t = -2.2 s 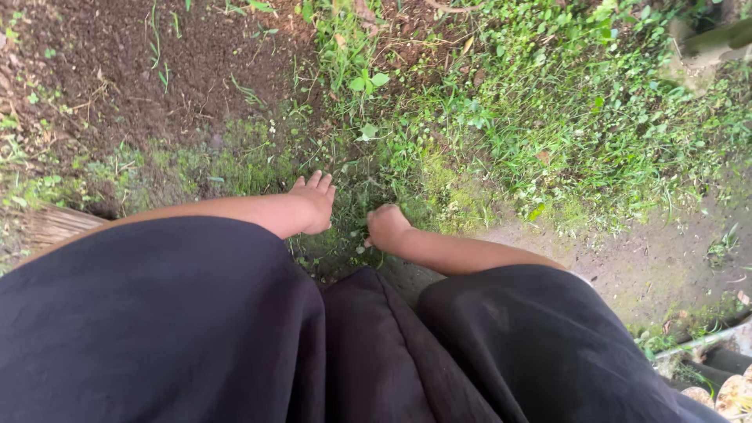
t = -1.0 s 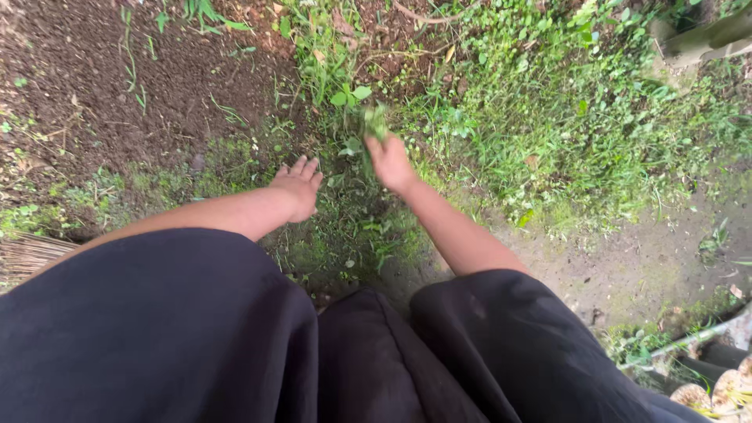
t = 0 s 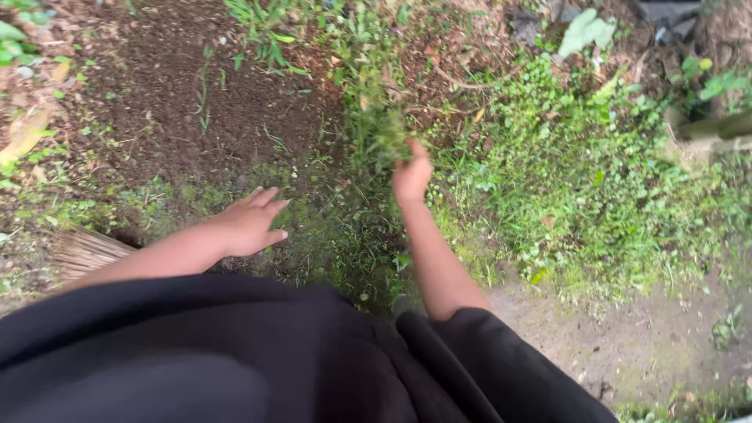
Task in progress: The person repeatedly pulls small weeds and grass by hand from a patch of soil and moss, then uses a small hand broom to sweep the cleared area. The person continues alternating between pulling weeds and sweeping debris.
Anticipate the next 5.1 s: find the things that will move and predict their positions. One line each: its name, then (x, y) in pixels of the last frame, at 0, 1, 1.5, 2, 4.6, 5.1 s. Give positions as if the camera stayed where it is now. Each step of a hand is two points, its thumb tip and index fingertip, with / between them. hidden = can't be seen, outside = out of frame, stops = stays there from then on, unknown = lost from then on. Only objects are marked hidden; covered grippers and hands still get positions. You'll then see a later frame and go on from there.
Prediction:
clump of grass and small weeds: (388, 135) (316, 123) (342, 120) stops
left hand: (283, 235)/(283, 200) (178, 222)/(161, 184) (213, 107)/(209, 100) (266, 34)/outside unknown
right hand: (400, 162)/(400, 143) (287, 166)/(286, 157) (279, 213)/(285, 181) (279, 210)/(283, 179) (289, 220)/(294, 191) (290, 218)/(294, 189)

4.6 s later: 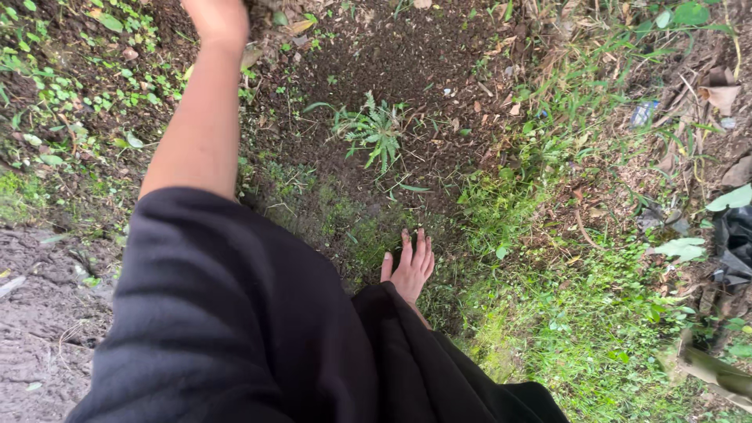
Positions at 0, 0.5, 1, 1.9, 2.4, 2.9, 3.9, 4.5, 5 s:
stick hand broom: (234, 206) (234, 206) (234, 206) (234, 206) (157, 301) outside (99, 331) (68, 314) (190, 283)
fern-like weed with narrow leaves: (374, 129) (374, 129) (374, 129) (392, 242) (326, 299) stops
broad-leaved weed clump: hidden hidden (405, 17) (373, 234) stops
right hand: (388, 252)/(406, 231) (389, 251)/(407, 229) (386, 248)/(403, 227) (377, 254)/(398, 234) (257, 314)/(264, 276) (242, 354)/(248, 324) (232, 300)/(238, 284) (214, 284)/(220, 267) (293, 272)/(306, 266)

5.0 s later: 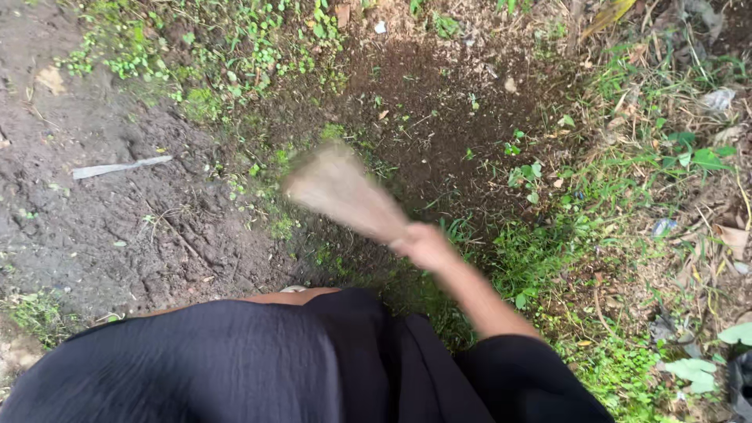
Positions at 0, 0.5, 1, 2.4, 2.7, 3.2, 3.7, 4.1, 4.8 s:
stick hand broom: (355, 202) (325, 194) (330, 149) (473, 199) (454, 214) stops
left hand: (343, 313)/(356, 304) (347, 301)/(358, 293) (263, 193)/(224, 165) (253, 173)/(249, 172) (258, 194)/(257, 189) (239, 169)/(238, 165) (265, 199)/(263, 191) (260, 159)/(260, 150) (265, 160)/(269, 153)
right hand: (403, 237)/(412, 237) (386, 220)/(393, 215) (374, 205)/(383, 203) (443, 244)/(471, 240) (373, 242)/(380, 221) (317, 235)/(312, 224) (287, 189)/(291, 187) (299, 180)/(303, 178) (325, 160)/(331, 159)

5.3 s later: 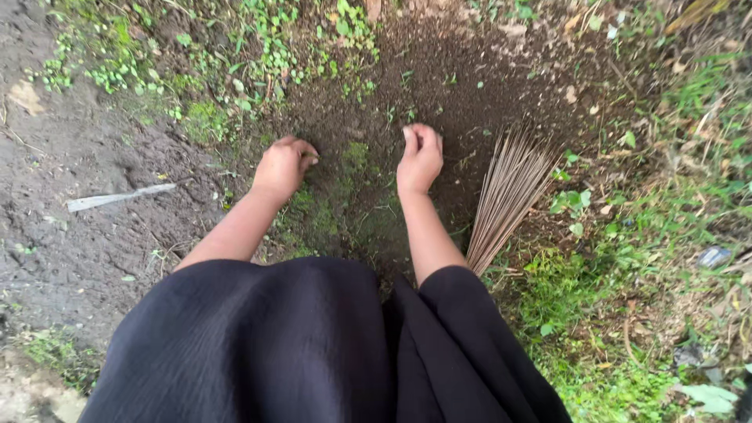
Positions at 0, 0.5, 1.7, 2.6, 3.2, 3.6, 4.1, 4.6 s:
small bunch of tiny weed sprigs: hidden hidden (353, 45) (295, 77) (276, 50) (289, 49) (295, 46) (330, 45)
left hand: (316, 164)/(314, 157) (328, 135)/(325, 128) (361, 67)/(360, 39) (304, 74)/(305, 71) (279, 61)/(279, 62) (288, 51)/(286, 49) (301, 54)/(298, 52) (327, 53)/(327, 52)
right hand: (399, 132)/(402, 131) (407, 128)/(414, 126) (370, 183)/(375, 183) stops

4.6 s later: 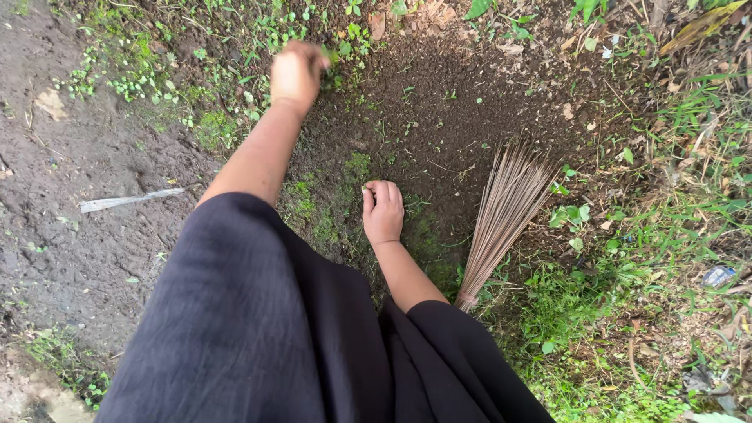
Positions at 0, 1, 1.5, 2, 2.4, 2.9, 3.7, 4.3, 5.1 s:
small bunch of tiny weed sprigs: (328, 56) hidden hidden hidden (426, 112) stops
left hand: (322, 61)/(322, 60) (335, 15)/(335, 15) unknown
right hand: (366, 189)/(371, 189) (365, 187)/(369, 185) (365, 188)/(369, 187) (362, 187)/(365, 184) (382, 166)/(382, 157) (403, 100)/(406, 99) (386, 117)/(391, 115) (403, 127)/(408, 130) (458, 122)/(460, 121)

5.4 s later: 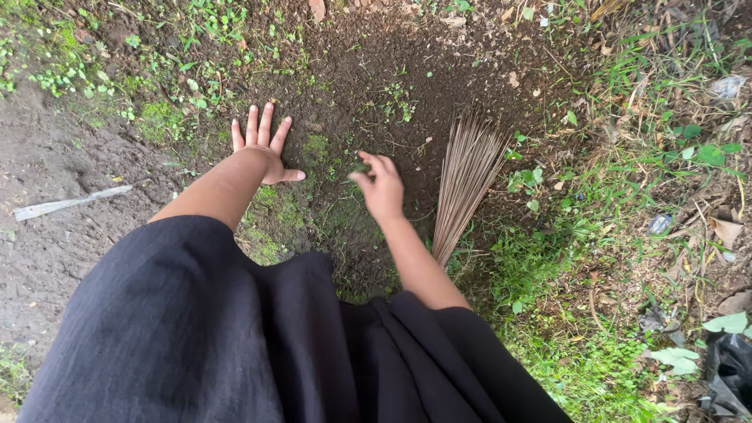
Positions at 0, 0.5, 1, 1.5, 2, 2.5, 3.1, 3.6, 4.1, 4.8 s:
left hand: (306, 177)/(288, 118) (303, 177)/(283, 119) (309, 182)/(285, 131) (309, 216)/(292, 162) (308, 217)/(291, 165) (309, 221)/(295, 164) (304, 225)/(296, 163) (298, 220)/(287, 167) (303, 228)/(291, 177) (318, 255)/(318, 250)
right hand: (359, 169)/(364, 160) (363, 188)/(369, 181) (372, 184)/(383, 174) (362, 180)/(372, 174) (329, 179)/(337, 166) (335, 215)/(339, 202) (337, 231)/(336, 218) (345, 216)/(349, 211) (358, 205)/(357, 204) (400, 240)/(398, 227)

